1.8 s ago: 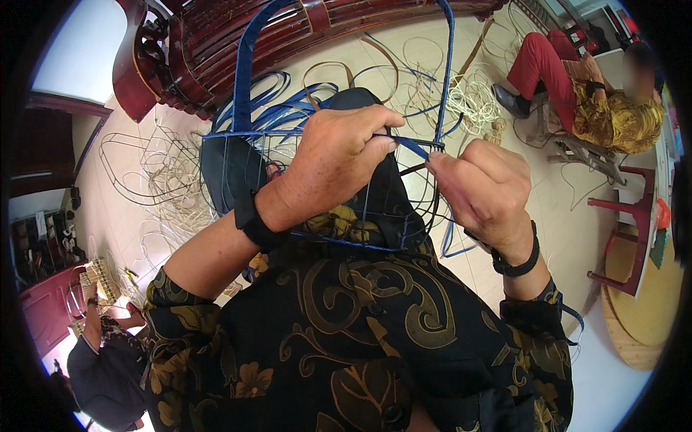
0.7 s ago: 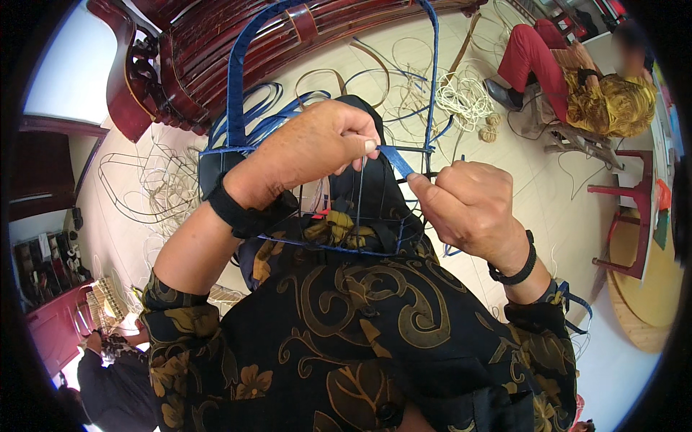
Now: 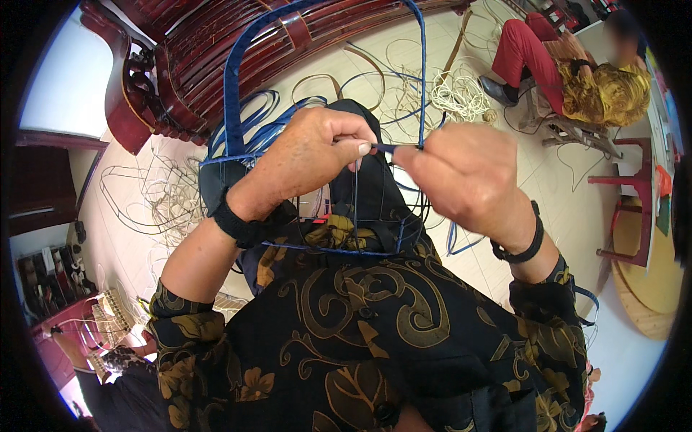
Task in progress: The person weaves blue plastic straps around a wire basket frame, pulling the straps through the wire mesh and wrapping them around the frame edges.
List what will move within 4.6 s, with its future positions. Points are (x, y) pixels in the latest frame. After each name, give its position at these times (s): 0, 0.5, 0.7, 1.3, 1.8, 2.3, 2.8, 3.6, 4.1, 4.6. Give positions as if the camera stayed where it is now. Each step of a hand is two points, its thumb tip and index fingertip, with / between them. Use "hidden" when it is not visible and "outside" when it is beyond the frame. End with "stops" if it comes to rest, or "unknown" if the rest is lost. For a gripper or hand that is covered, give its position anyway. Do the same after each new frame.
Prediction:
wire basket frame with blue handle: (319, 162) (324, 156) (327, 151) (339, 151) (336, 142) (333, 146) (325, 154) stops
long blue plastic strap: (387, 149) (397, 161) (399, 158) (417, 203) (411, 201) (394, 133) (415, 139) (439, 144) (506, 109) (515, 133)
left hand: (365, 146)/(370, 151) (378, 148)/(381, 153) (382, 149)/(377, 154) (382, 148)/(376, 141) (384, 143)/(371, 144) (375, 151)/(376, 134) (377, 149)/(387, 147) (379, 152)/(392, 146) (378, 150)/(373, 155) (373, 141)/(383, 138)
right hand: (421, 171)/(420, 162) (431, 195)/(435, 186) (432, 191)/(433, 178) (434, 133)/(426, 122) (385, 132)/(357, 136) (401, 118)/(369, 98) (442, 126)/(425, 104) (437, 157)/(419, 119) unknown

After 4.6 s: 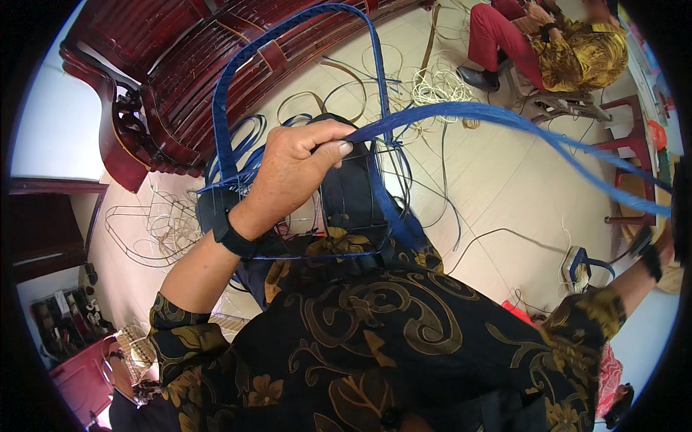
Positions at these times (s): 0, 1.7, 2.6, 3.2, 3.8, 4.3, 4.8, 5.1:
wire basket frame with blue handle: (303, 167) (316, 164) (316, 164) (313, 172) (305, 180) (302, 183) (303, 177) (309, 173)
long blue plastic strap: (487, 113) (488, 132) (369, 151) (384, 149) (402, 174) (377, 168) (383, 172) (377, 172)
left hand: (345, 148)/(355, 143) (345, 163)/(353, 152) (341, 165)/(351, 152) (348, 169)/(357, 155) (351, 169)/(367, 152) (344, 160)/(361, 122) (353, 158)/(368, 147) (357, 157)/(360, 163)
right hand: (651, 192)/(654, 174) (648, 165)/(651, 162) (407, 152)/(405, 143) (476, 97)/(472, 71) (409, 183)/(401, 164) (417, 193)/(406, 185) (423, 204)/(421, 197) (424, 209)/(421, 198)

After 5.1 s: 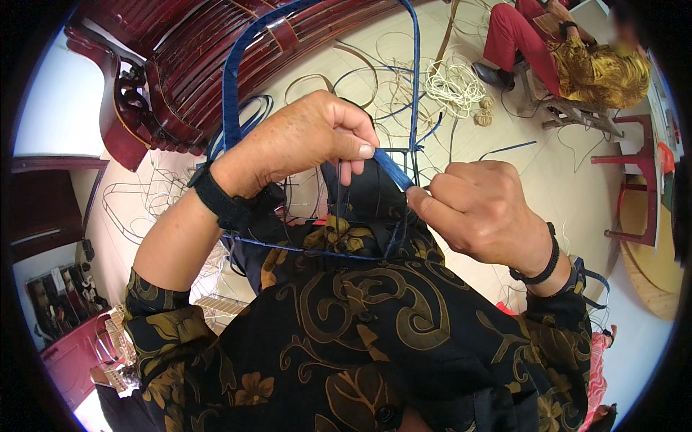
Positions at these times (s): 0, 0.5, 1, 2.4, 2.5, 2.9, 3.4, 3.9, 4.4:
wire basket frame with blue handle: (319, 164) (320, 156) (320, 156) (329, 151) (328, 153) (310, 162) (316, 169) (303, 167) (294, 153)
long blue plastic strap: (393, 170) (397, 179) (396, 192) (391, 211) (399, 205) (387, 221) (396, 212) (389, 195) (376, 230)
left hand: (371, 151)/(374, 157) (374, 152)/(371, 146) (371, 156)/(367, 148) (359, 160)/(354, 149) (367, 160)/(366, 144) (365, 175)/(352, 170) (378, 169)/(365, 158) (375, 161)/(364, 150) (349, 184)/(339, 180)
right hand: (438, 214)/(437, 203) (421, 210)/(428, 189) (402, 160)/(412, 147) (384, 143)/(363, 140) (392, 143)/(372, 134) (360, 175)/(338, 126) (336, 181)/(320, 114) (352, 159)/(330, 123) (365, 159)/(347, 136)

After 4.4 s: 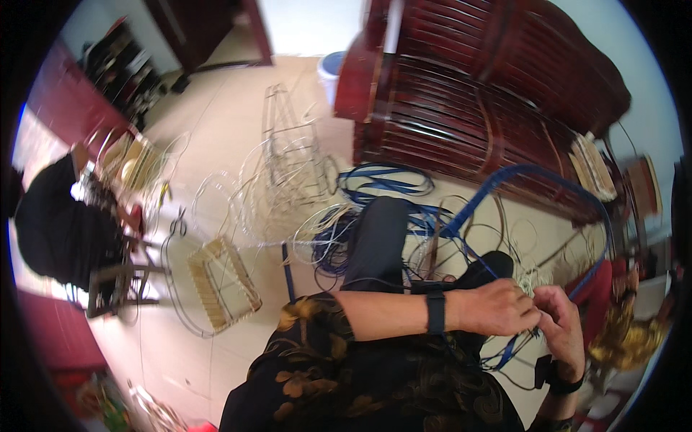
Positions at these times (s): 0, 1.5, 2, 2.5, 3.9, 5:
wire basket frame with blue handle: (506, 275) (509, 285) (507, 280) (519, 299) (529, 314) (528, 309)
long blue plastic strap: (508, 351) (536, 314) (583, 322) (581, 360) (542, 379) (544, 365)
left hand: (520, 318)/(522, 313) (523, 314)/(516, 318) (523, 312)/(518, 315) (524, 312)/(521, 313) (518, 295)/(516, 287) (516, 301)/(516, 293)
right hand: (536, 313)/(538, 295) (547, 318)/(553, 313) (642, 316)/(655, 315) unknown

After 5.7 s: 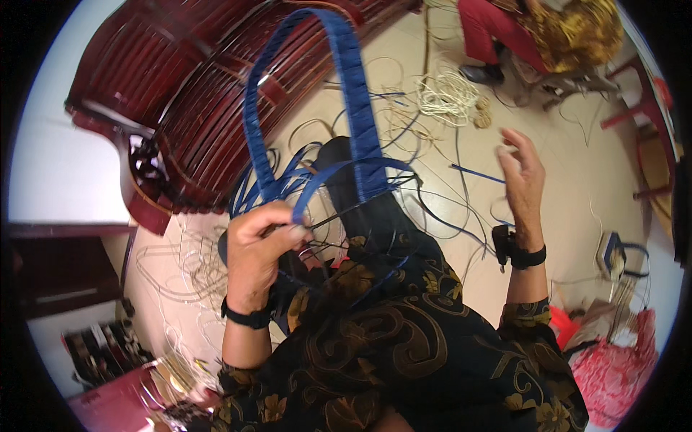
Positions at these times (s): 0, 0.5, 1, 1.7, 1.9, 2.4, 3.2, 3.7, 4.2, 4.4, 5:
wire basket frame with blue handle: (333, 211) (296, 225) (284, 229) (293, 235) (292, 233) (291, 232) (297, 227) stops
long blue plastic strap: (335, 168) (331, 212) (333, 203) (333, 210) (334, 212) (338, 213) (355, 211) (352, 208) (362, 210) (358, 206) (342, 222)
left hand: (302, 229)/(304, 221) (320, 233)/(324, 222) (323, 231)/(327, 216) (323, 231)/(331, 203) (319, 230)/(330, 204) (329, 232)/(335, 213) (321, 221)/(321, 194) (322, 223)/(326, 205) (340, 226)/(343, 208) (340, 223)/(345, 201) (330, 219)/(340, 207)
right hand: (500, 156)/(504, 135) (323, 229)/(328, 215) (331, 214)/(332, 201) (340, 198)/(349, 196) (344, 203)/(354, 198) (341, 208)/(354, 202) (377, 202)/(383, 204) (376, 199)/(384, 205) (375, 201)/(382, 209) (368, 203)/(382, 209) (361, 241)/(348, 243)

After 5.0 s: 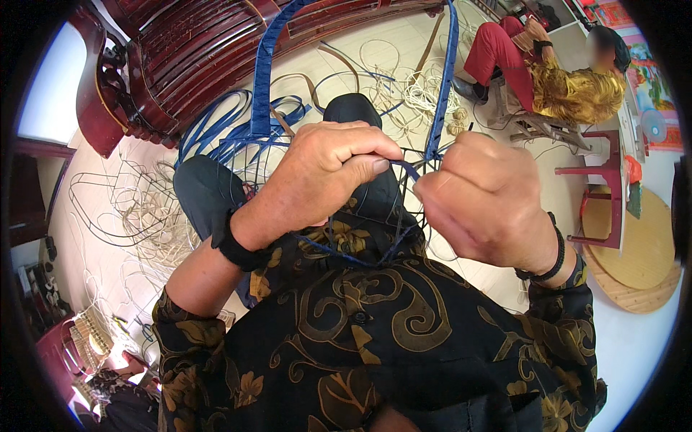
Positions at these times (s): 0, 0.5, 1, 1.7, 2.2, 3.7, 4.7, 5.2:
wire basket frame with blue handle: (337, 162) (339, 158) (328, 156) (332, 138) (330, 148) (347, 147) (347, 161) (350, 152)
long blue plastic strap: (409, 170) (404, 181) (409, 194) (412, 186) (415, 181) (406, 171) (399, 205) (401, 191)
left hand: (381, 165)/(393, 156) (386, 166)/(401, 162) (400, 172)/(397, 173) (427, 162)/(423, 161) (426, 157)/(426, 159) (386, 155)/(400, 143) (388, 152)/(393, 146) (383, 156)/(400, 143)
right hand: (435, 192)/(435, 190) (431, 224)/(426, 212) (422, 236)/(414, 216) (421, 238)/(392, 233) (416, 238)/(398, 229) (411, 147)/(379, 130) (417, 174)/(431, 153) (418, 166)/(394, 149)

